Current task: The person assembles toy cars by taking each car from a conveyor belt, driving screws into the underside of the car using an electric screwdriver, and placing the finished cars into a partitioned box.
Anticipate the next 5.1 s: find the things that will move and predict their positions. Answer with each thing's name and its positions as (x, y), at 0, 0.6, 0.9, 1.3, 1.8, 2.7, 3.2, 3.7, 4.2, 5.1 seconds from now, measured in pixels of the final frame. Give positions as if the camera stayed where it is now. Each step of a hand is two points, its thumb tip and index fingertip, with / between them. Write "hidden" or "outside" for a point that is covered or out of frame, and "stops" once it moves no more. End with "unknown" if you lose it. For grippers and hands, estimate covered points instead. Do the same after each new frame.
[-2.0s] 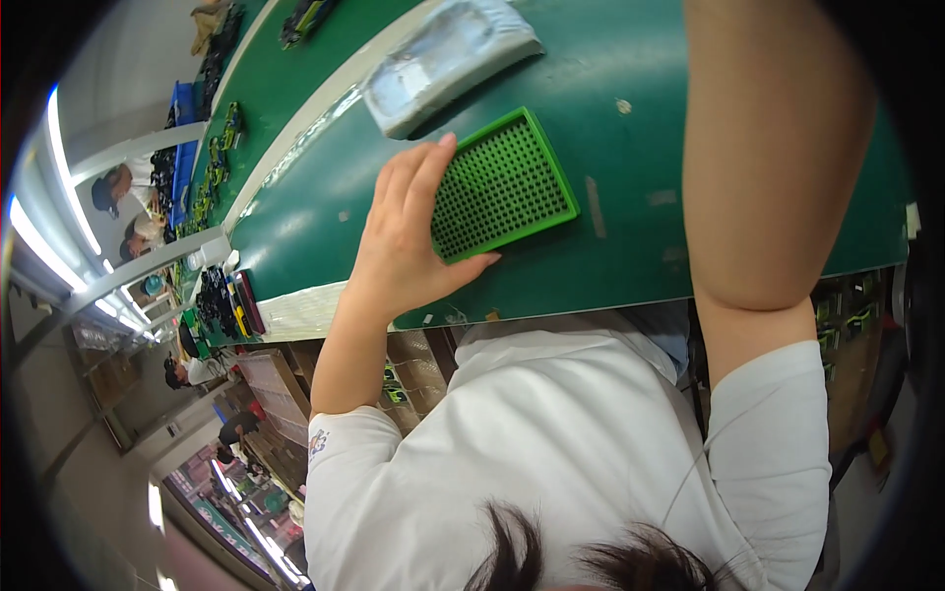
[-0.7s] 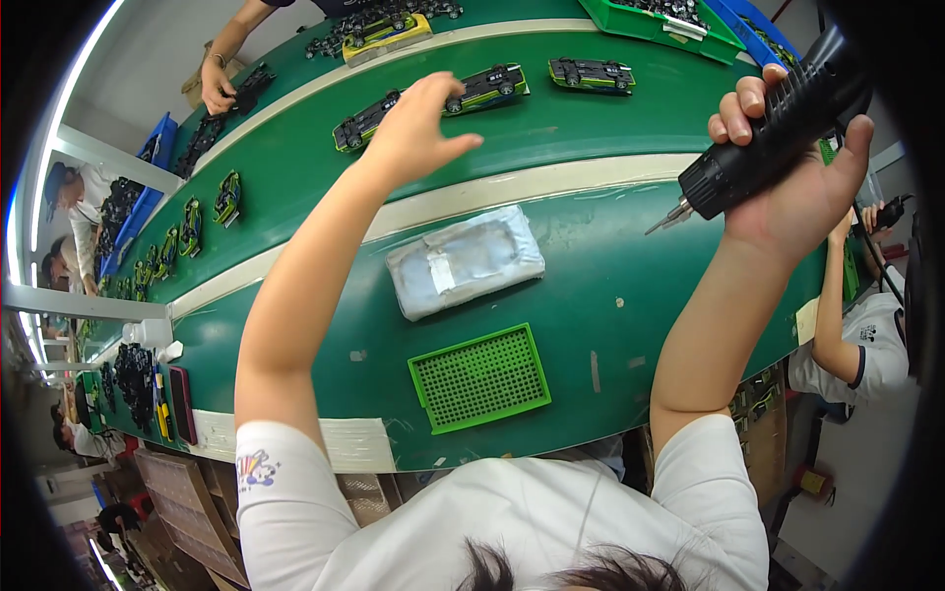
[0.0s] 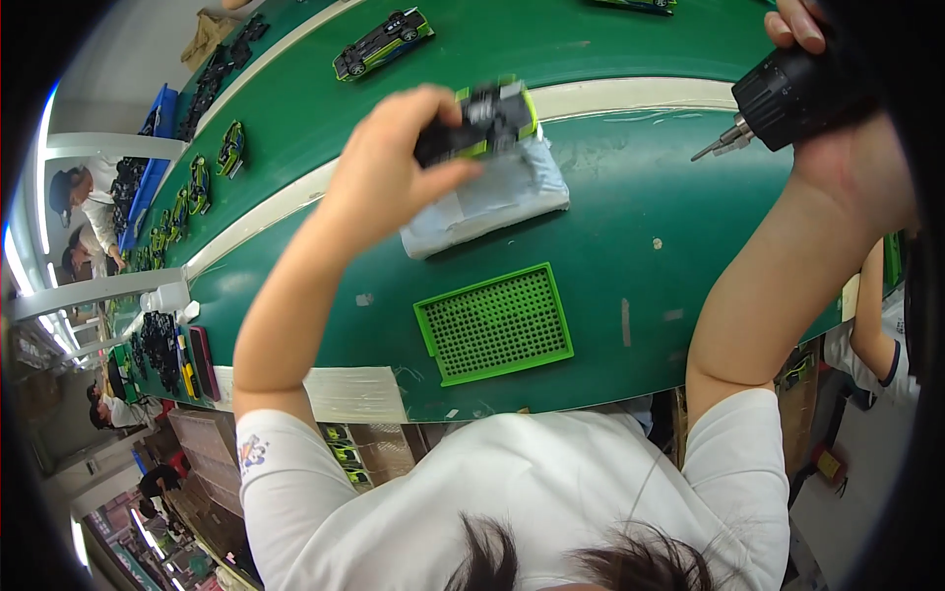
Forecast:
black electric screwdriver: (812, 89) (761, 137) (525, 301) (430, 349) (464, 337) (461, 332) (558, 114) (541, 77) (496, 88) (492, 114)
green and black toy car: (472, 126) (468, 191) (456, 194) (446, 204) (441, 207) (442, 204) (452, 199) (451, 198) (451, 199) (442, 200)
left hand: (472, 163)/(449, 113) (473, 225)/(461, 180) (462, 219)/(458, 182) (467, 221)/(460, 185) (467, 220)/(460, 188) (472, 222)/(462, 191) (470, 229)/(465, 196) (461, 242)/(458, 201) (464, 243)/(459, 203) (457, 245)/(451, 204)

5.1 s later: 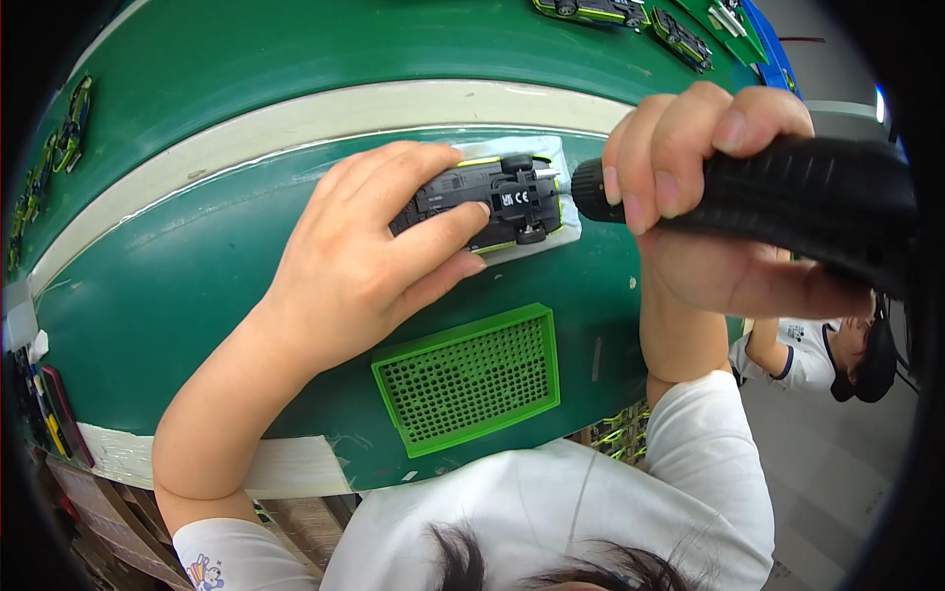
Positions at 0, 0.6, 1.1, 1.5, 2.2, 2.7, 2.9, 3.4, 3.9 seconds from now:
black electric screwdriver: (753, 192) (755, 225) (616, 432) (597, 433) (627, 429) (703, 334) (675, 146) (526, 135) (449, 160)
green and black toy car: (480, 205) (483, 202) (489, 201) (481, 209) (459, 196) (470, 190) (477, 189) (459, 201) (457, 205)
left hand: (450, 262)/(468, 210) (477, 238)/(484, 200) (497, 232)/(491, 193) (487, 239)/(473, 203) (433, 257)/(371, 111) (433, 247)/(393, 136) (431, 244)/(404, 152) (427, 246)/(402, 154) (438, 254)/(401, 171)
right hand: (835, 385)/(740, 143) (858, 405)/(839, 170) (717, 549)/(597, 422) (699, 547)/(559, 411) (701, 524)/(572, 409) (811, 521)/(824, 308) (863, 445)/(808, 35) (852, 432)/outside (841, 495)/(199, 161)

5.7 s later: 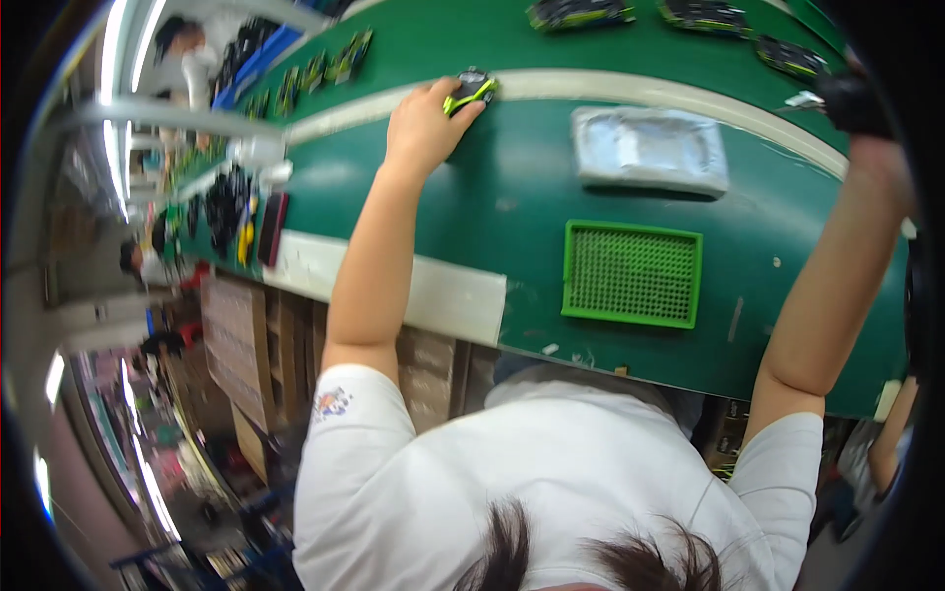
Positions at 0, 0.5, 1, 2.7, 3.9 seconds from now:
green and black toy car: (467, 93) (329, 408) (386, 401) hidden hidden
green and black toy car: (706, 18) (706, 18) (706, 18) (677, 139) (620, 144)
left hand: (470, 100)/(452, 86) (328, 393)/(312, 398) (361, 400)/(351, 412) (644, 172)/(640, 130) (662, 156)/(661, 125)

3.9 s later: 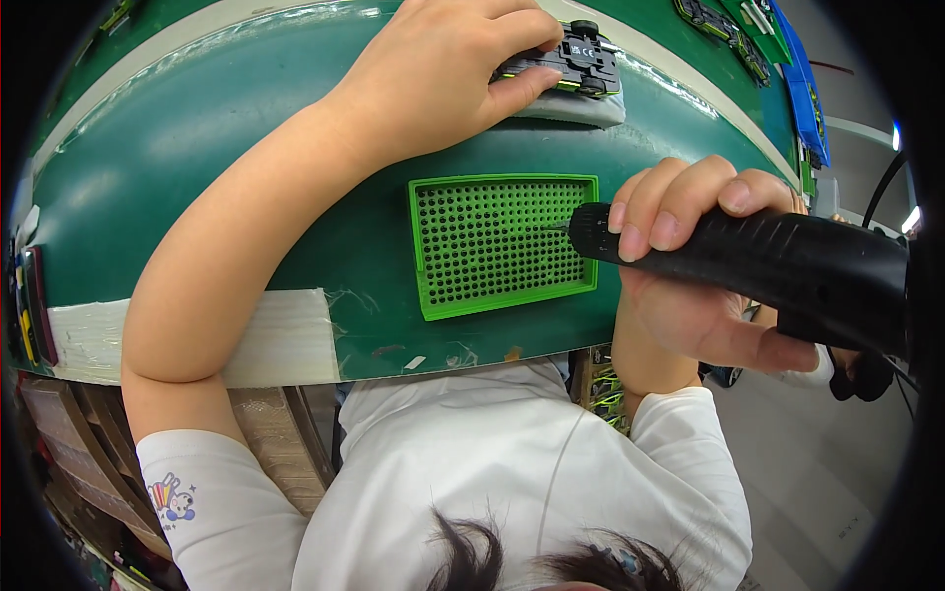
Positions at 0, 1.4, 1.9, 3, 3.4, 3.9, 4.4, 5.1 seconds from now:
black electric screwdriver: (753, 262) (827, 173) (801, 68) (780, 41) (781, 30) (791, 34) (794, 57) (733, 99)
left hand: (542, 81)/(542, 41) (527, 84)/(531, 50) (511, 97)/(527, 59) (498, 99)/(510, 62) (510, 86)/(513, 53) (520, 87)/(522, 54) (508, 95)/(511, 62) (556, 116)/(566, 28)

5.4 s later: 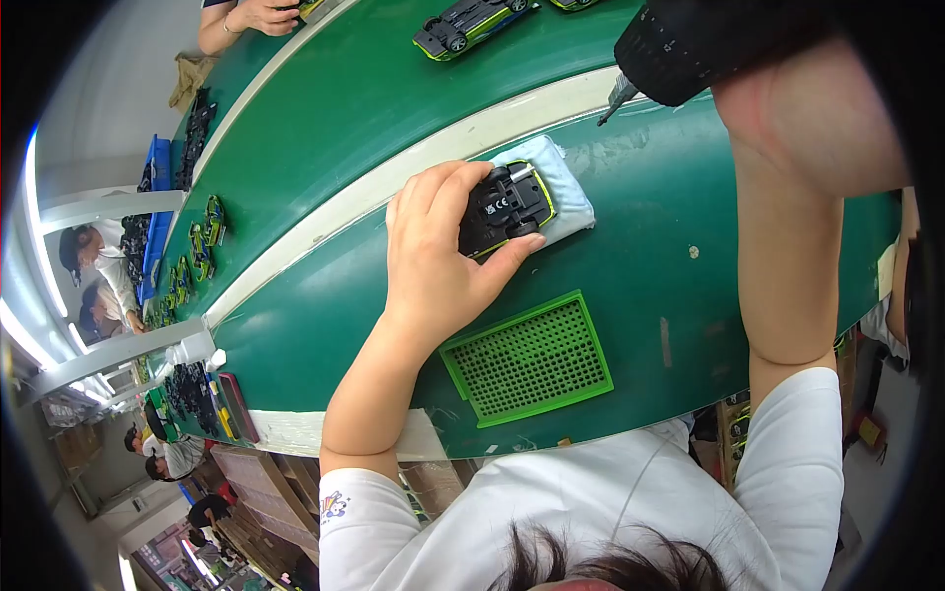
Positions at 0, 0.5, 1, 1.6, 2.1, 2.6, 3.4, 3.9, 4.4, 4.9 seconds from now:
black electric screwdriver: (723, 33) (727, 35) (644, 50) (507, 66) (549, 58) (566, 56) (495, 431) (501, 426) (509, 419) (466, 396)
green and black toy car: (495, 210) (491, 213) (493, 213) (493, 210) (493, 208) (486, 213) (480, 216) (476, 218) (469, 216) (478, 205)
left hand: (526, 241)/(486, 171) (531, 258)/(480, 164) (503, 285)/(479, 217) unknown

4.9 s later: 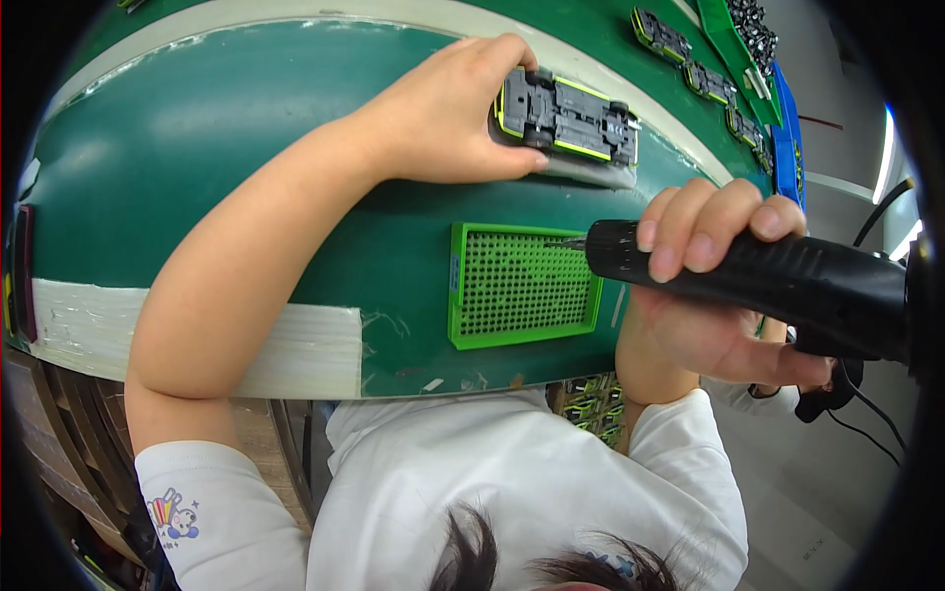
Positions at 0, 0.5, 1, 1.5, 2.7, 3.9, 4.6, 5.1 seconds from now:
black electric screwdriver: (753, 273) (738, 78) (723, 62) (744, 51) hidden (883, 240) (863, 179) (811, 135)
green and black toy car: (567, 118) (568, 128) (562, 129) (561, 125) (217, 117) (396, 128) (675, 307) (629, 234)
left hand: (522, 153)/(530, 67) (522, 159)/(533, 79) (528, 163)/(532, 86) (528, 157)/(523, 88) (206, 48)/(206, 50) (173, 162)/outside (584, 367)/(583, 90) (600, 272)/(589, 124)
right hand: (809, 419)/(778, 218) (869, 281)/(782, 13) (867, 250)/outside (847, 224)/outside unknown

